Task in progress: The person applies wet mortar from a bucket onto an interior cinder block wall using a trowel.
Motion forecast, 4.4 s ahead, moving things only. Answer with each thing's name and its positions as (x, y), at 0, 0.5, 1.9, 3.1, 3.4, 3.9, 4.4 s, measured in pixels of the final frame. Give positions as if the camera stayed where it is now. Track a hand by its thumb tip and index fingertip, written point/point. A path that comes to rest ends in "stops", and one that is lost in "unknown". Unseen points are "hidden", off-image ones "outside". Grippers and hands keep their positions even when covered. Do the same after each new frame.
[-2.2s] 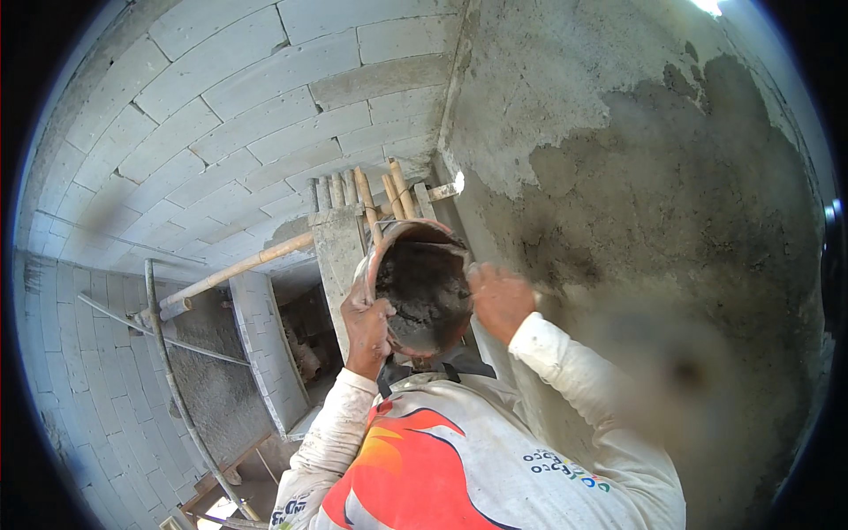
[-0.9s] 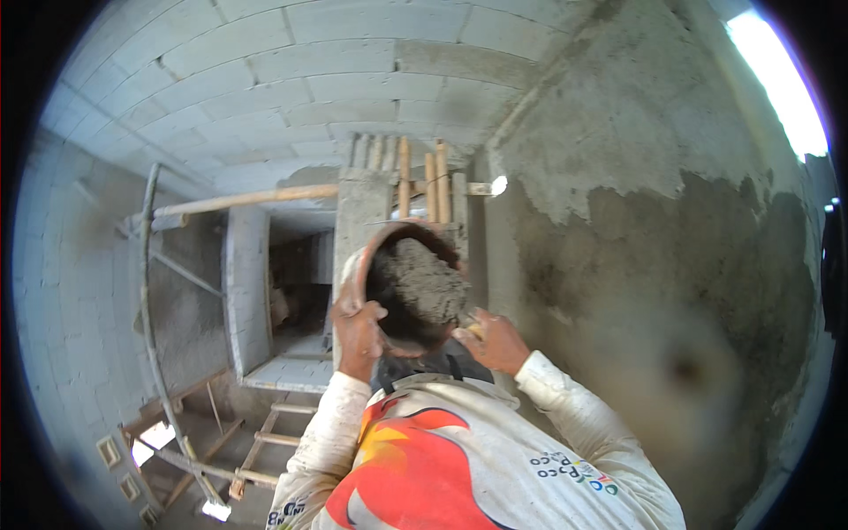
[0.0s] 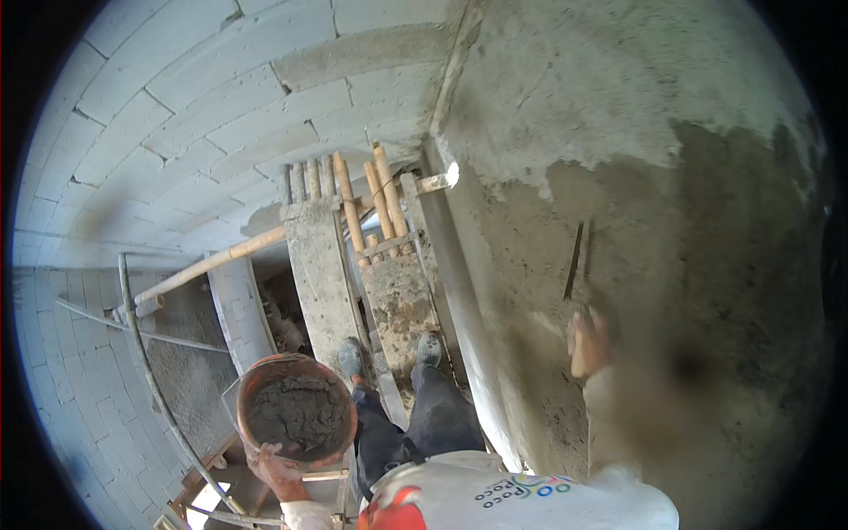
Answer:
reddish plastic mortar bucket: (297, 412) (380, 368) (333, 392) (287, 391) (290, 390) (304, 416) (307, 393)
wooden-handled steel trowel: (575, 270) (429, 335) (364, 373) (555, 320) (506, 291) (506, 255) (551, 287)
left hand: (270, 446)/(256, 432) (337, 397)/(323, 352) (302, 427)/(282, 367) (256, 436)/(233, 400) (248, 444)/(232, 411) (266, 457)/(254, 430) (264, 442)/(248, 395)
right hand: (576, 316)/(576, 321) (463, 387)/(467, 369) (399, 424)/(419, 409) (563, 360)/(573, 349) (521, 320)/(526, 317) (514, 288)/(523, 286) (558, 326)/(572, 321)

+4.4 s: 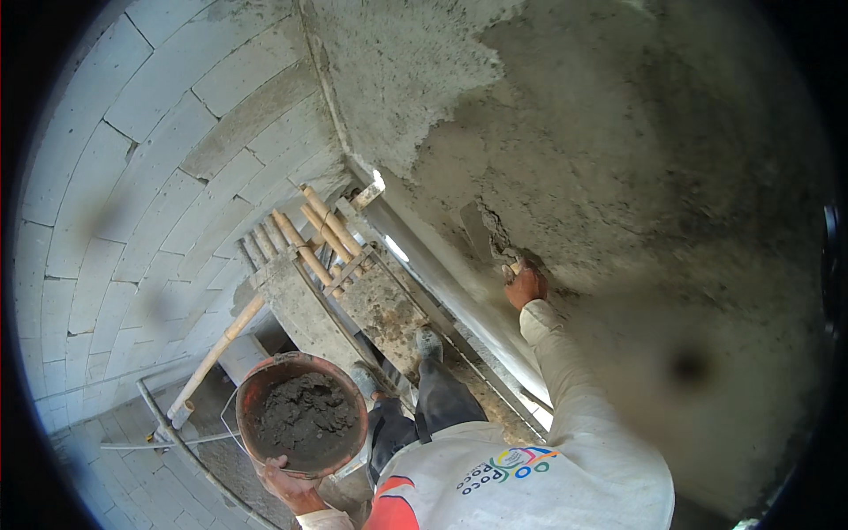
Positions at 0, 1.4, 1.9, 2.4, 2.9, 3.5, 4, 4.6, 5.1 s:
reddish plastic mortar bucket: (302, 415) (284, 438) (284, 453) (298, 414) (302, 395) (309, 399) (321, 413) (277, 428) (291, 407)
wooden-handled steel trowel: (485, 238) (620, 249) (453, 323) (489, 292) (300, 369) (310, 400) (365, 387) (287, 416) (315, 392)
left hand: (281, 465)/(260, 434) (269, 477)/(261, 462) (273, 497)/(254, 480) (285, 451)/(272, 437) (284, 427)/(255, 384) (287, 427)/(259, 385) (312, 434)/(287, 392) (272, 474)/(238, 440) (281, 442)/(245, 402)
right hand: (507, 269)/(521, 259) (650, 303)/(665, 301) (456, 328)/(457, 322) (528, 344)/(530, 327) (352, 382)/(344, 367) (352, 407)/(343, 391) (395, 390)/(399, 379) (316, 411)/(318, 438) (365, 419)/(365, 403)

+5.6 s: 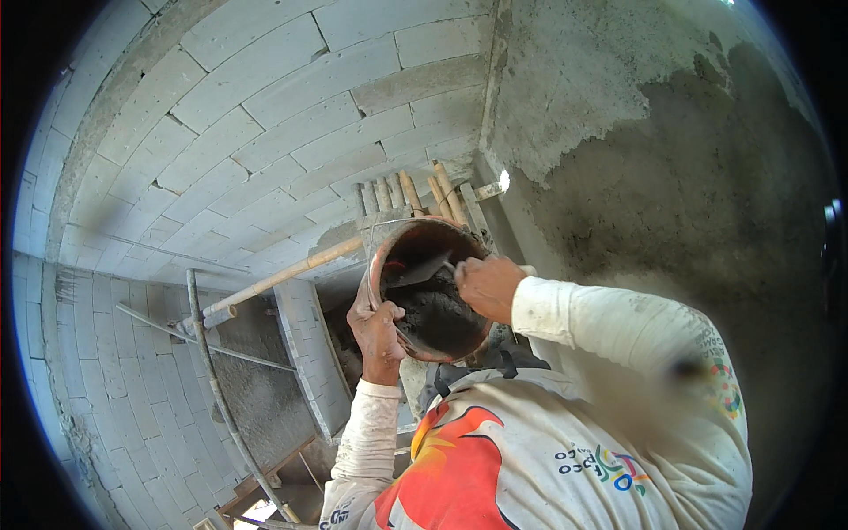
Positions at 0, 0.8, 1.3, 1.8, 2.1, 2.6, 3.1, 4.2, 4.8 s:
reddish plastic mortar bucket: (428, 289) (436, 282) (433, 288) (443, 280) (454, 279) (415, 284) (405, 281) (358, 286) (501, 198)
wooden-handled steel trowel: (427, 270) (464, 235) (429, 300) (470, 281) (486, 298) (438, 284) (443, 279) (718, 251) (524, 180)
left hand: (397, 311)/(382, 260) (411, 311)/(400, 266) (395, 323)/(388, 276) (410, 304)/(397, 257) (444, 307)/(434, 251) (388, 317)/(371, 272) (380, 318)/(367, 273) (322, 310)/(315, 294) (466, 200)/(459, 161)
right hand: (475, 296)/(473, 281) (487, 278)/(490, 269) (467, 335)/(475, 321) (516, 302)/(524, 298) (512, 315)/(520, 313) (464, 320)/(478, 313) (472, 313)/(487, 307) (697, 310)/(692, 303) (561, 228)/(559, 212)

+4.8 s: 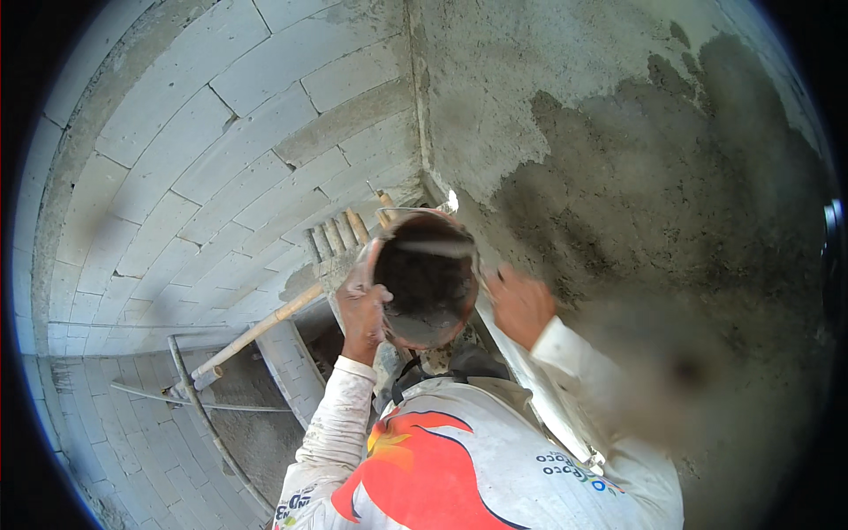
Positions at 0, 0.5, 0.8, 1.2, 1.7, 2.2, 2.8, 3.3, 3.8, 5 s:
reddish plastic mortar bucket: (420, 278) (390, 283) (378, 295) (353, 282) (344, 292) (286, 337) (311, 310) (411, 258) (415, 265) (329, 297)
wooden-handled steel trowel: (444, 249) (457, 277) (412, 332) (388, 283) (382, 281) (274, 330) (608, 313) (426, 225) (484, 268) (356, 290)
left hand: (382, 292)/(369, 245) (381, 312)/(390, 260) (373, 328)/(373, 272) (338, 317)/(325, 270) (321, 317)/(307, 277) (262, 366)/(242, 340) (282, 330)/(271, 311) (368, 273)/(372, 222) (390, 285)/(408, 233) (296, 322)/(280, 291)
right hand: (492, 296)/(489, 278) (465, 300)/(475, 288) (414, 341)/(426, 344) (410, 323)/(427, 319) (416, 315)/(433, 304) (315, 350)/(330, 338) (614, 359)/(616, 352) (458, 276)/(457, 254) (485, 303)/(492, 287) (401, 332)/(410, 315)

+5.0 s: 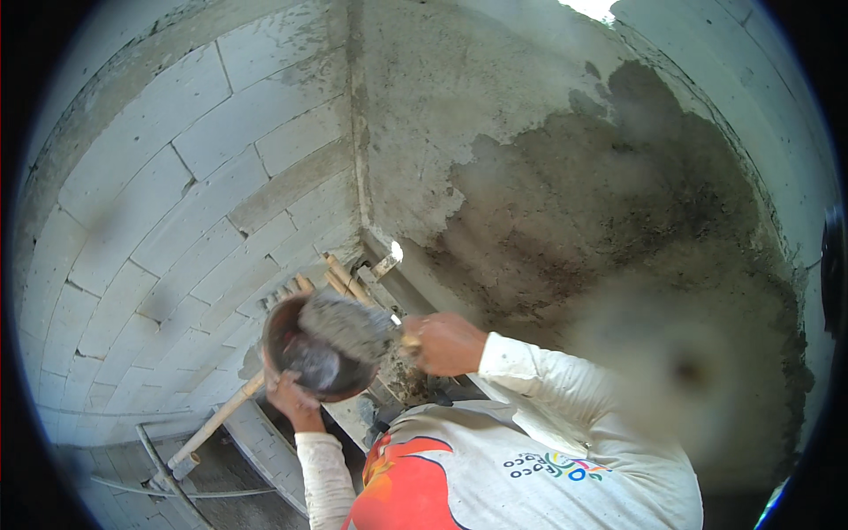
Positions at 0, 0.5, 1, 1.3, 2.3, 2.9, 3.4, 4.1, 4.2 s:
reddish plastic mortar bucket: (319, 348) (298, 378) (391, 295) (427, 294) (433, 290) (381, 285) (287, 405) (359, 327) (400, 315)
wooden-handled steel trowel: (358, 329) (462, 335) (537, 335) (447, 281) (468, 299) (387, 308) (440, 368) (570, 411) (531, 437)
left hand: (293, 377)/(269, 350) (273, 408)/(254, 388) (351, 306)/(344, 275) (384, 306)/(384, 270) (396, 316)/(406, 267) (338, 316)/(324, 283) (269, 431)/(270, 430) (326, 327)/(329, 310) (361, 310)/(366, 287)
right hand: (407, 358)/(411, 341) (602, 284)/(591, 281) (544, 384)/(540, 370) (479, 334)/(476, 311) (477, 327)/(482, 310) (433, 346)/(435, 346) (462, 366)/(457, 374) (547, 451)/(546, 451) (492, 472)/(495, 467)

